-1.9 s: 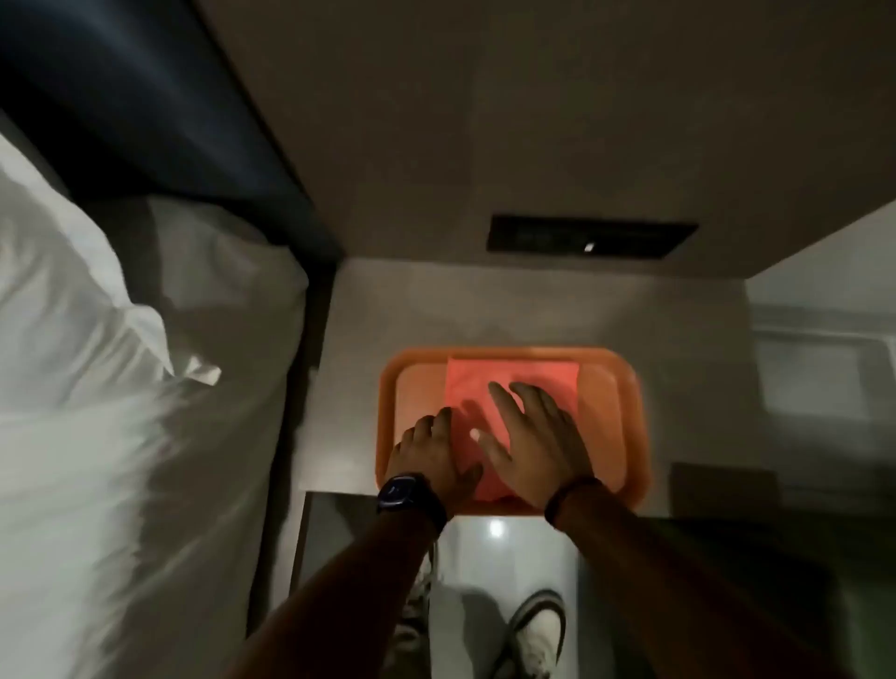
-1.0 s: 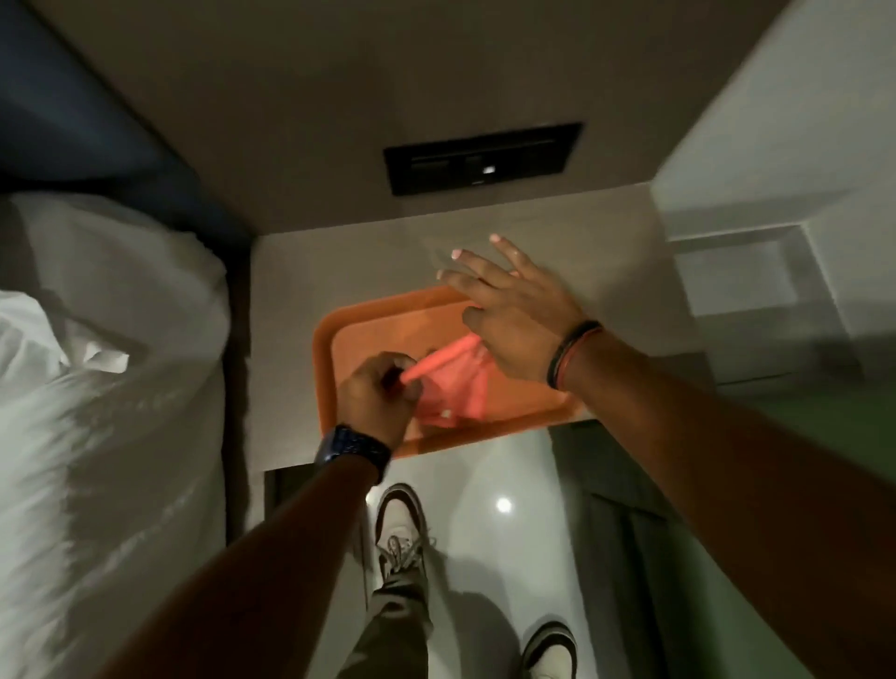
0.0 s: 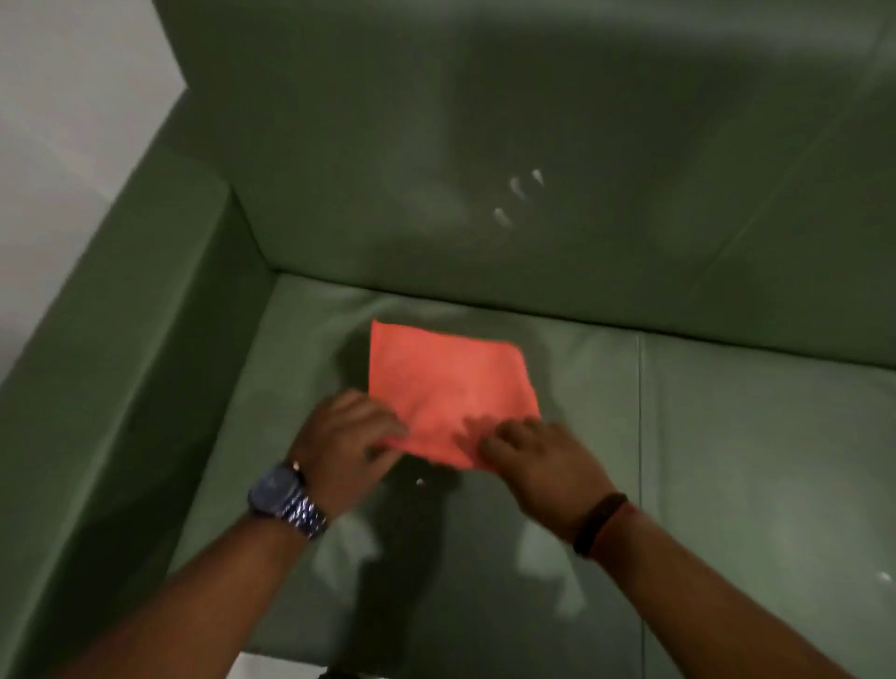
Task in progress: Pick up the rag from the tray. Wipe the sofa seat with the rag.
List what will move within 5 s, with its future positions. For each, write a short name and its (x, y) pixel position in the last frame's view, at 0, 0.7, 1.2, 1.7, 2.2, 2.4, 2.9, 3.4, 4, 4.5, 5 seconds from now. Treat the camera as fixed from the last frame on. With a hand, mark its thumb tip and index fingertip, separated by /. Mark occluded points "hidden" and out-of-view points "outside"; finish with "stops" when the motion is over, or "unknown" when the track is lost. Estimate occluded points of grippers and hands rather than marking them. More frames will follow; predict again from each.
red-orange rag: (451, 392) (432, 468) (466, 444) (450, 465) (426, 502) (426, 500) (426, 494) (538, 155) (540, 171) (552, 185) (579, 186)
left hand: (406, 445)/(404, 431) (376, 578)/(339, 455) (375, 578)/(338, 456) (377, 579)/(340, 458) (369, 604)/(346, 504) unknown
right hand: (501, 460)/(477, 433) (416, 518)/(420, 462) (431, 485)/(456, 437) (405, 522)/(433, 462) (416, 536)/(386, 463) unknown

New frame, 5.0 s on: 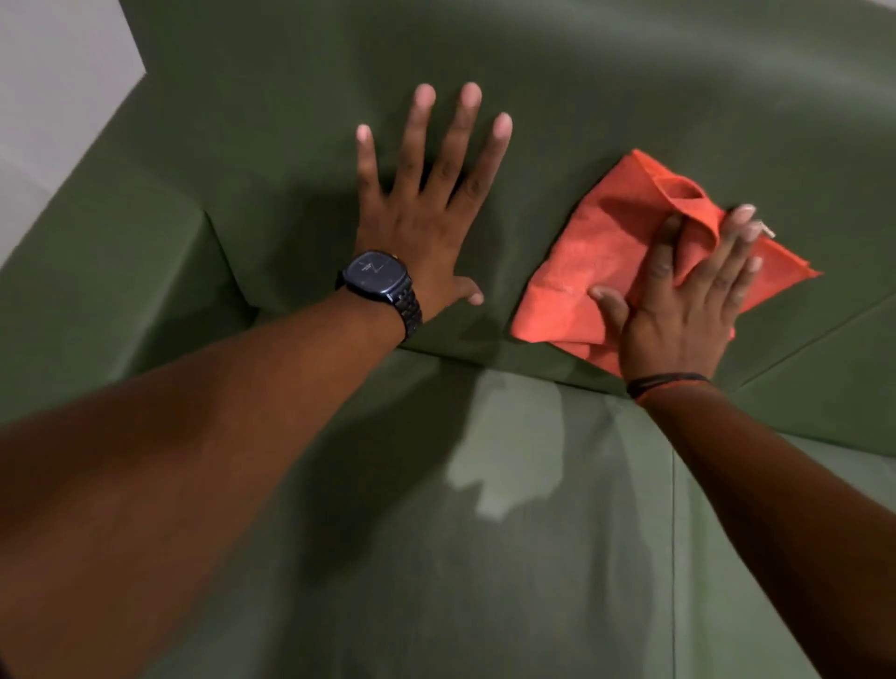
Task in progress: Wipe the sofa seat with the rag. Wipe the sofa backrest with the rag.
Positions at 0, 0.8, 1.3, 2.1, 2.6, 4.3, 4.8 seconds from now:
red-orange rag: (647, 269) (681, 343) outside outside outside outside outside
left hand: (480, 299)/(491, 115) (655, 320)/(678, 295) outside outside/(802, 611) outside/(808, 613) outside outside
right hand: (598, 280)/(681, 206) (726, 345)/(738, 280) outside (851, 668)/(852, 610) outside/(878, 676) outside unknown

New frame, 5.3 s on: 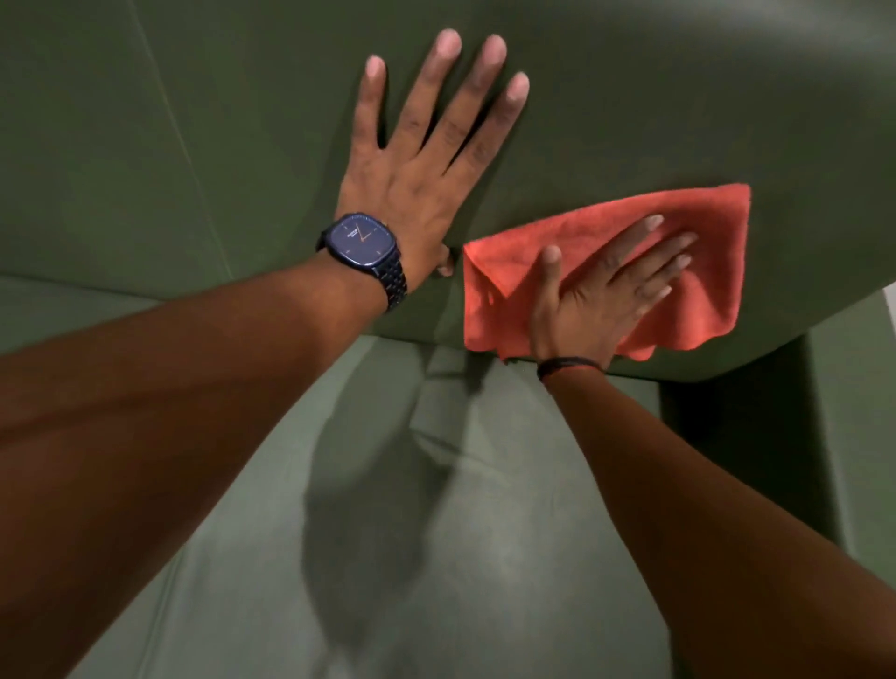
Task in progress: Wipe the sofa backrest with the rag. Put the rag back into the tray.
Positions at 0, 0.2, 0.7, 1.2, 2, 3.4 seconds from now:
red-orange rag: (610, 276) (645, 275) (597, 293) (554, 291) hidden hidden
left hand: (442, 271)/(504, 75) (439, 273)/(505, 84) (463, 269)/(495, 141) (472, 267)/(478, 258) unknown
right hand: (558, 240)/(653, 232) (613, 229)/(692, 226) (556, 247)/(632, 245) (579, 268)/(596, 219) unknown

